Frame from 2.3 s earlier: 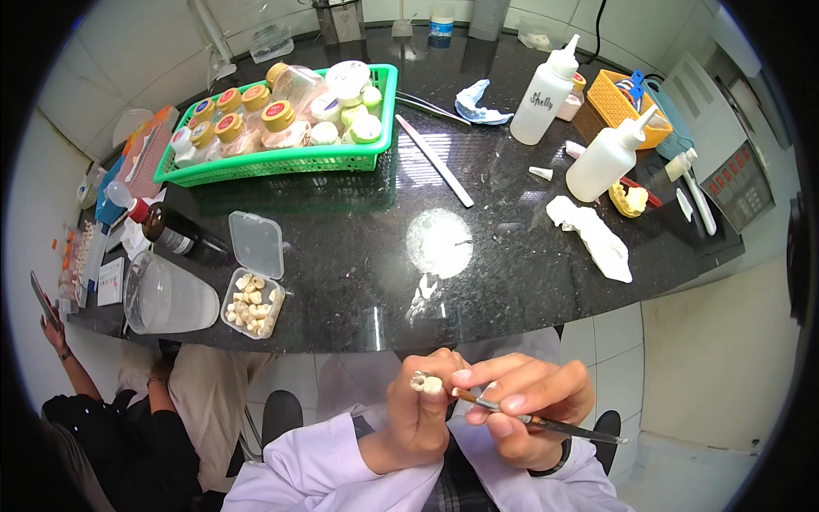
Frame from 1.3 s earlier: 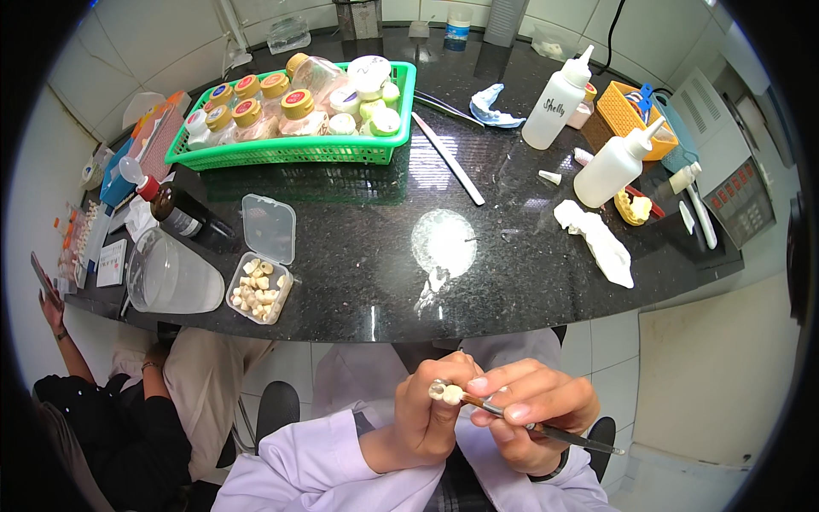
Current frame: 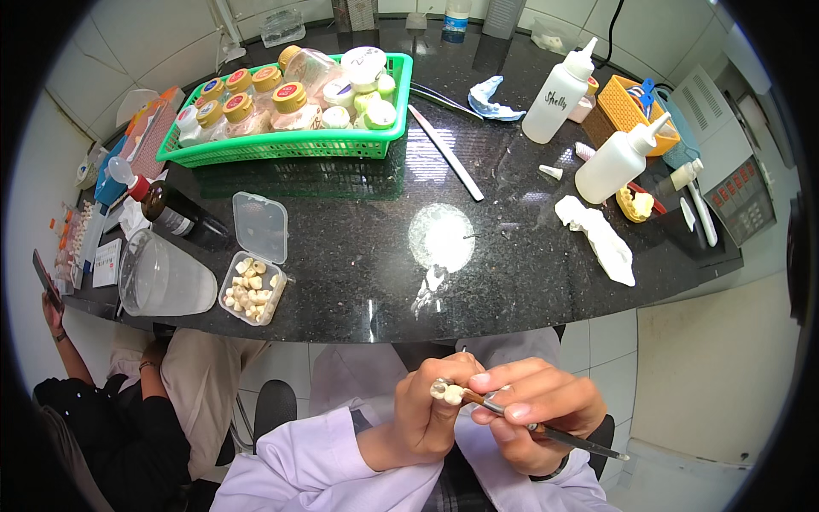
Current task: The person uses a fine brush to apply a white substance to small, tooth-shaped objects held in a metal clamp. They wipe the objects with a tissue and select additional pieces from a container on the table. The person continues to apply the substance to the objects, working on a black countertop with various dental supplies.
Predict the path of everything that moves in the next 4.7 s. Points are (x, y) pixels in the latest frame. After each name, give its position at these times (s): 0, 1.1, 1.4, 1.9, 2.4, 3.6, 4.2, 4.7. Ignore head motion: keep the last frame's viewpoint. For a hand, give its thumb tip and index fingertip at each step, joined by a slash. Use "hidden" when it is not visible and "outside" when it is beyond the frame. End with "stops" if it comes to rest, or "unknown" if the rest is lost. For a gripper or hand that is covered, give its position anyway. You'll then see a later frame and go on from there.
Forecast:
metal clamp with tooth-shaped dental piece: (447, 392) (452, 353) (449, 350) (450, 350) stops
left hand: (453, 402)/(474, 382) (454, 376)/(479, 359) (451, 374)/(478, 353) (452, 371)/(478, 351) (449, 373)/(483, 358) (453, 369)/(484, 355) stops
right hand: (480, 437)/(515, 409) (472, 408)/(501, 386) (468, 405)/(494, 382) (466, 405)/(491, 380) (466, 405)/(490, 381) (466, 403)/(494, 379) (468, 402)/(494, 374) (471, 402)/(484, 376)

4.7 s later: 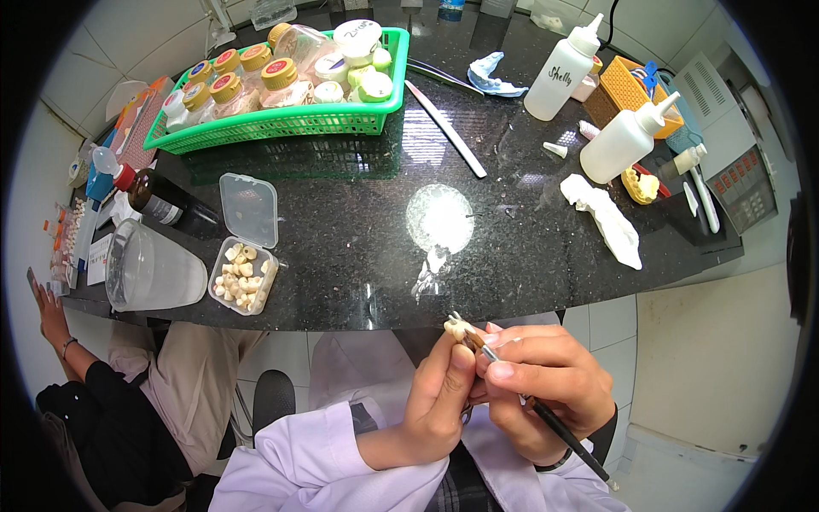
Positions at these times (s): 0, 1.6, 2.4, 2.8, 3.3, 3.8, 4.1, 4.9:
fine black-handled brush: (541, 408) (553, 402) (558, 404) (561, 398) (565, 389) (564, 382) stops
metal clamp with tooth-shaped dental piece: (459, 334) (463, 335) (468, 331) (473, 329) (473, 324) stops
left hand: (456, 354)/(495, 338) (460, 353)/(496, 353) (460, 341)/(496, 335) (463, 339)/(502, 331) (465, 331)/(507, 335) (462, 328)/(507, 332) stops
right hand: (477, 392)/(492, 365) (492, 383)/(510, 358) (494, 379)/(511, 355) (500, 373)/(516, 345) (503, 353)/(506, 330) (500, 348)/(502, 324) stops

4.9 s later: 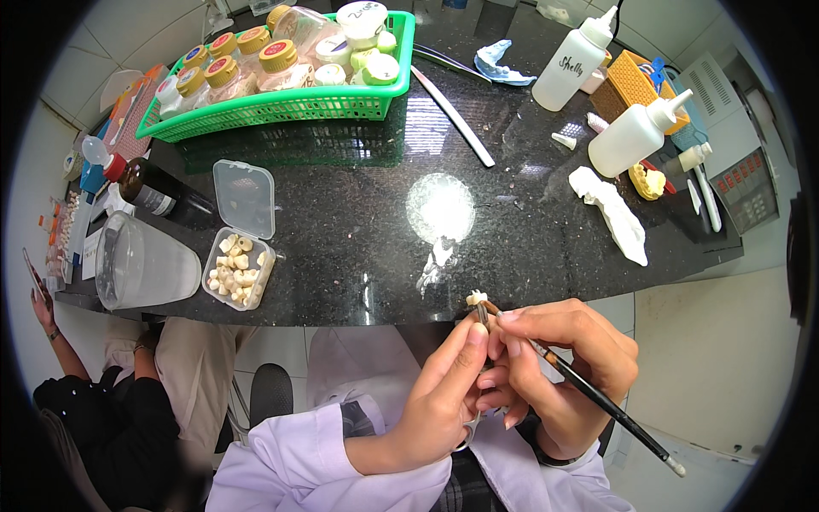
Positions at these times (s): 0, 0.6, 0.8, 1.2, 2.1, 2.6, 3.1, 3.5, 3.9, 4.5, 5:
fine black-handled brush: (578, 380) (587, 413) (588, 422) (592, 426) (627, 390) (639, 330) (590, 260) (583, 265) (581, 261) (578, 255) (583, 252)
metal clamp with tooth-shaped dental piece: (481, 315) (485, 336) (488, 347) (493, 356) (518, 406) (496, 449) (426, 376) (419, 364) (420, 358) stops
left hand: (472, 324)/(514, 323) (481, 349)/(511, 346) (487, 363)/(513, 349) (489, 375)/(514, 366) (519, 395)/(523, 384) (507, 429)/(511, 412) (414, 381)/(424, 412) (406, 367)/(413, 406) (406, 362)/(415, 401) unknown
right hand: (513, 344)/(516, 321) (532, 382)/(566, 367) (527, 393)/(565, 380) (534, 402)/(575, 384) (583, 377)/(613, 351) (578, 305)/(584, 275) (479, 253)/(492, 249) (475, 253)/(489, 251) (474, 252)/(488, 251) (473, 254)/(485, 256) (483, 244)/(492, 249)

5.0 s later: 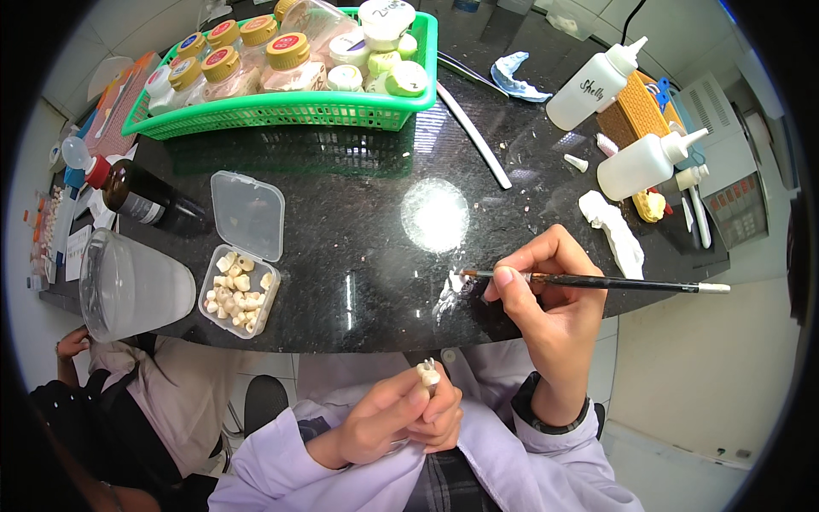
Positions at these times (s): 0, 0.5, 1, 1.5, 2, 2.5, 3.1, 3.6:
fine black-handled brush: (594, 282) (589, 271) (547, 435) (536, 468) (533, 469) (533, 468) (530, 432) (526, 426)
metal clamp with tooth-shaped dental piece: (429, 379) (421, 369) (419, 407) (432, 421) (432, 420) (429, 411) (432, 381) (438, 373)
left hand: (416, 385)/(421, 418) (411, 377)/(420, 411) (417, 423)/(443, 415) (426, 438)/(454, 422) (428, 440)/(448, 424) (424, 432)/(452, 417) (415, 385)/(446, 421) (426, 376)/(447, 405)
right hand: (496, 269)/(505, 274) (490, 276)/(503, 279) (493, 438)/(528, 412) (458, 463)/(498, 443) (473, 451)/(501, 451) (470, 443)/(497, 442) (472, 408)/(487, 388) (467, 397)/(474, 376)

